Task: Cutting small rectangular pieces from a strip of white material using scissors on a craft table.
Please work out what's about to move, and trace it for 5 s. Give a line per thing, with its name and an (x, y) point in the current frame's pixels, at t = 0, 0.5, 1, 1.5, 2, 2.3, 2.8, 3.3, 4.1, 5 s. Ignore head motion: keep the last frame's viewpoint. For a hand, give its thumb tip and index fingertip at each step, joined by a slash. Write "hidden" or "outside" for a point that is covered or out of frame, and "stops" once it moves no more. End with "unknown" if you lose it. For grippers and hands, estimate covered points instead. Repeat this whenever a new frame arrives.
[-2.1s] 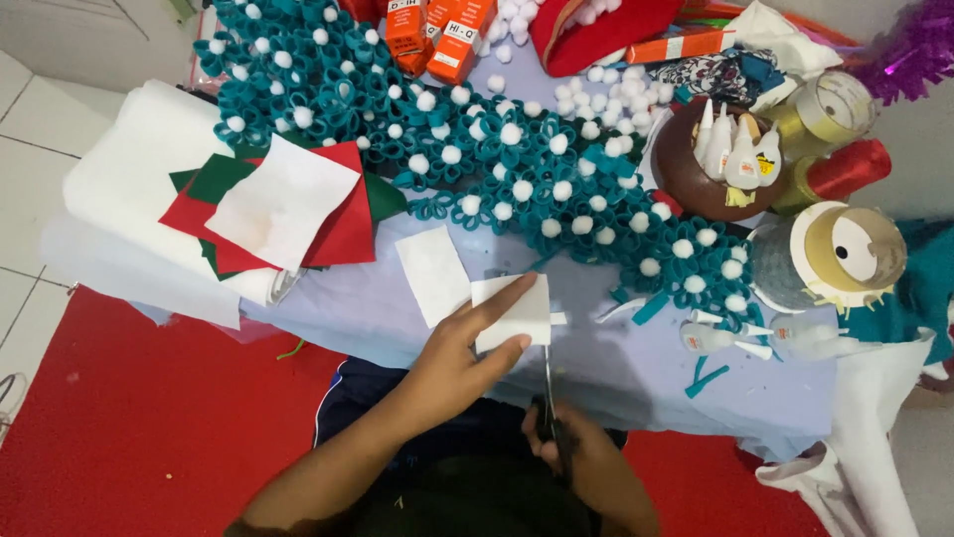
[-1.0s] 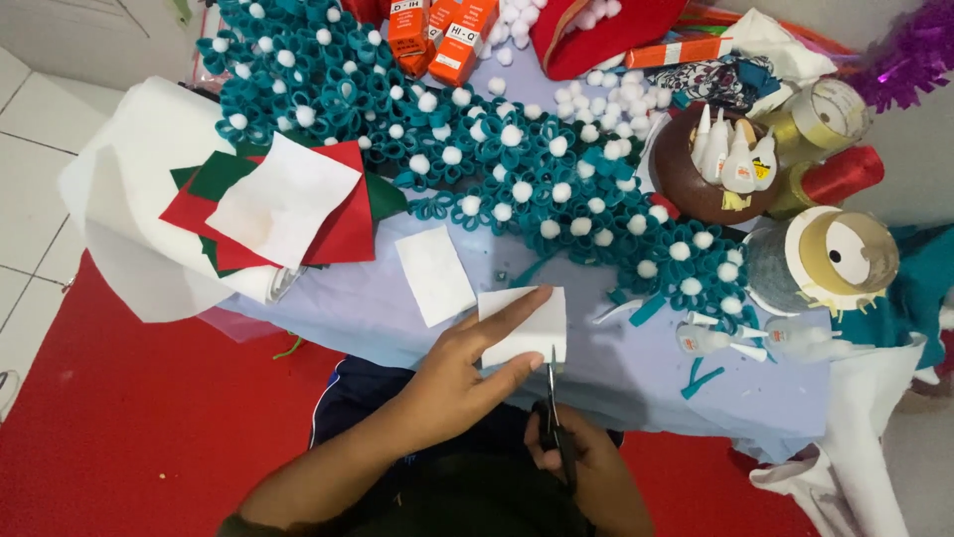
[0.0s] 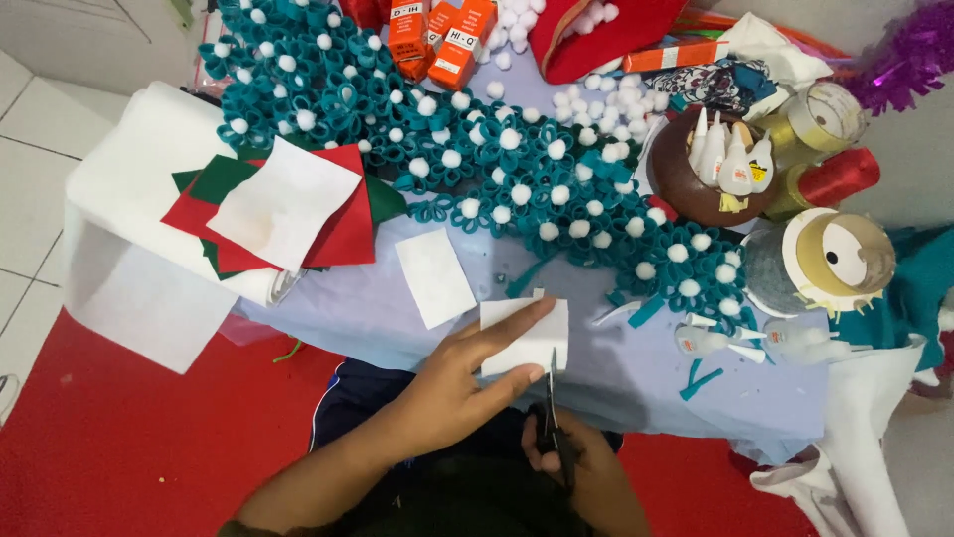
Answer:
black-handled scissors: (552, 410) (555, 403) (556, 410) (561, 407) (556, 409) (562, 407) (558, 370) (556, 373) (555, 407) (553, 405)
folded white felt piece: (525, 336) (530, 342) (529, 349) (534, 359) (529, 355) (534, 364) (536, 331) (532, 323) stops
left hand: (535, 368)/(550, 300) (540, 373)/(555, 306) (541, 382)/(558, 309) (545, 393)/(563, 319) (543, 389)/(561, 312) (547, 398)/(565, 318) (546, 359)/(560, 290) (544, 350)/(549, 296) (530, 360)/(543, 299) (528, 358)/(540, 291)
right hand: (542, 447)/(522, 447) (545, 431)/(530, 445) (548, 446)/(525, 438) (549, 434)/(532, 442) (555, 450)/(531, 449) (565, 441)/(534, 441) (552, 392)/(536, 407) (557, 392)/(531, 412) (539, 432)/(529, 444) (541, 430)/(532, 452)

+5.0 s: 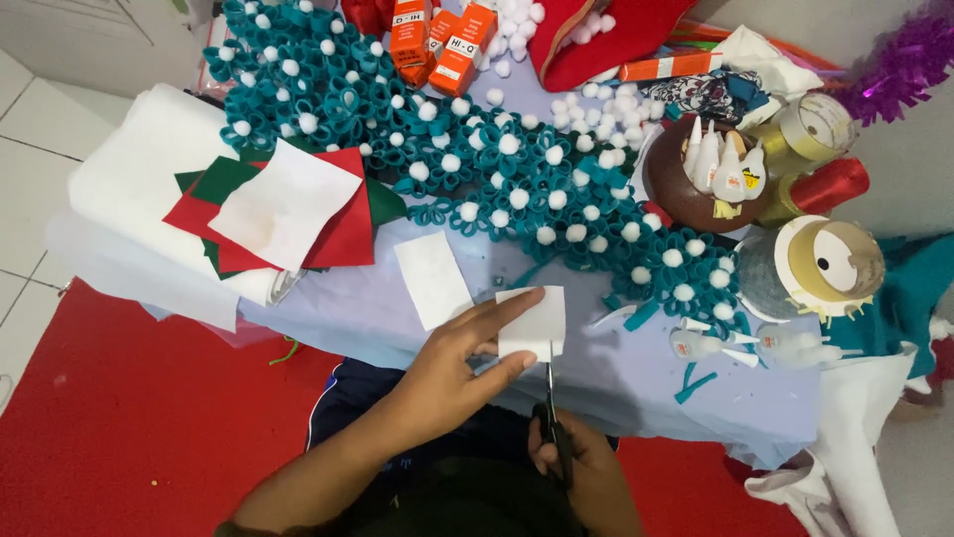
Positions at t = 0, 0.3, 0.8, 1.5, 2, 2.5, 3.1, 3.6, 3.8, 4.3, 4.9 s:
black-handled scissors: (550, 406) (547, 416) (550, 408) (548, 408) (555, 402) (551, 404) (556, 386) stops
folded white felt piece: (531, 324) (528, 322) (535, 341) (533, 336) (540, 356) (538, 355) (542, 347) (538, 341) (537, 345) (537, 351) (537, 354)
left hand: (526, 358)/(538, 292) (524, 357)/(535, 291) (531, 375)/(547, 306) (530, 371)/(543, 302) (538, 391)/(554, 318) (537, 387)/(556, 313) (541, 378)/(559, 306) (540, 369)/(553, 298) (540, 375)/(555, 303) (539, 379)/(558, 308) (539, 380)/(558, 310)
right hand: (538, 430)/(529, 452) (536, 443)/(525, 459) (541, 438)/(525, 447) (540, 434)/(523, 451) (549, 433)/(527, 438) (545, 434)/(523, 439) (550, 402)/(533, 420) stops

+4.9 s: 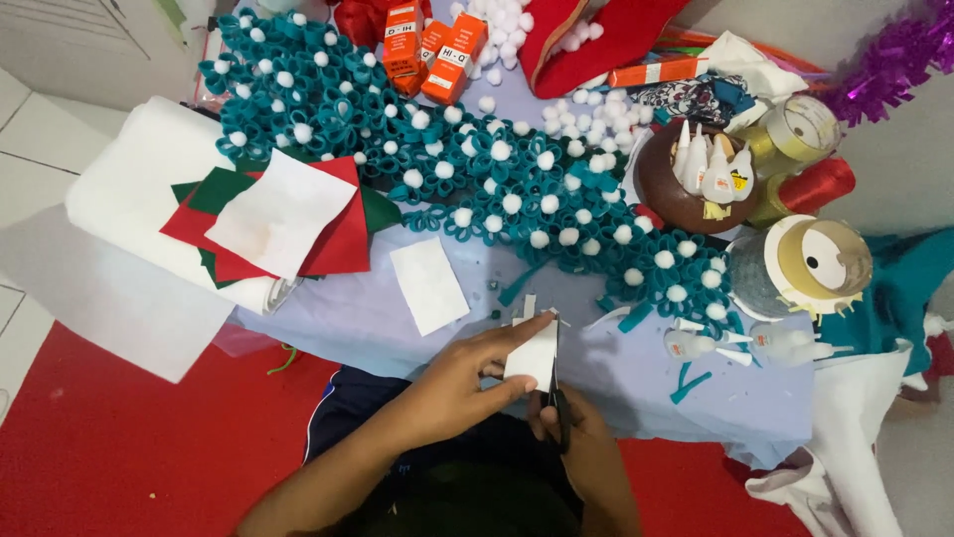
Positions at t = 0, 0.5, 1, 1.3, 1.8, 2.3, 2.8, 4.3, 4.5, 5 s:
black-handled scissors: (555, 386) (566, 378) (547, 409) (548, 410) (546, 424) (553, 430) (552, 423) (562, 412) stops
folded white felt piece: (531, 355) (517, 326) (527, 307) (538, 316) (538, 324) (546, 322) (549, 318) (555, 319) (554, 318) (545, 307)
left hand: (533, 381)/(551, 312) (520, 353)/(530, 289) (533, 341)/(541, 263) (539, 351)/(553, 278) (537, 353)/(555, 288) (543, 354)/(557, 287) (547, 350)/(559, 283) (555, 357)/(562, 283) (557, 355)/(563, 281) (548, 347)/(554, 269)
right hand: (545, 400)/(534, 421) (607, 389)/(539, 425) (536, 443)/(506, 420) (539, 444)/(518, 430) (534, 454)/(509, 431) (549, 452)/(521, 444) (555, 458)/(517, 435) (552, 443)/(536, 445) (553, 443)/(538, 446) (549, 445)/(528, 446)

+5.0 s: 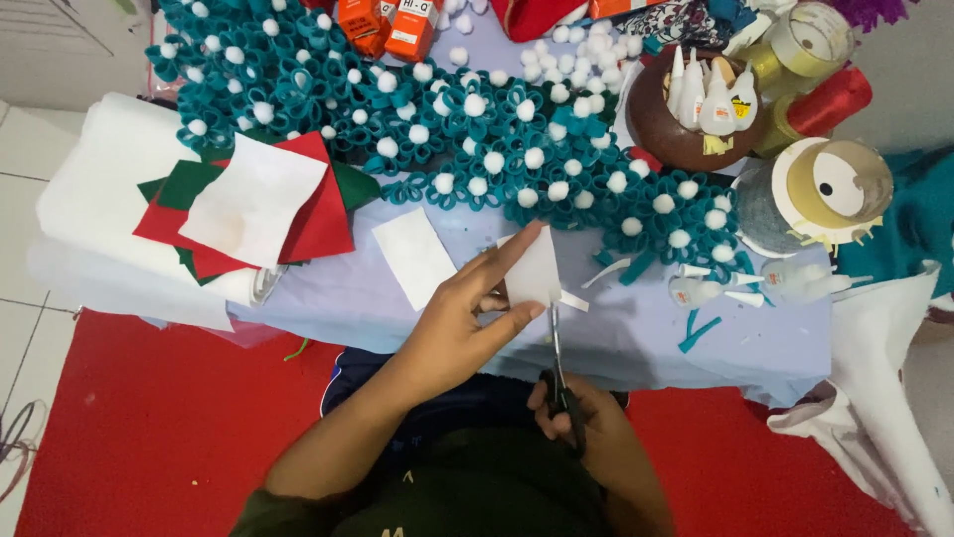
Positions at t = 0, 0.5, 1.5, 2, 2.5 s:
folded white felt piece: (531, 268) (544, 299) (549, 316) (545, 314) (545, 324)
left hand: (538, 310)/(537, 227) (546, 337)/(557, 259) (550, 353)/(566, 273) (551, 348)/(563, 267) (550, 361)/(565, 277)

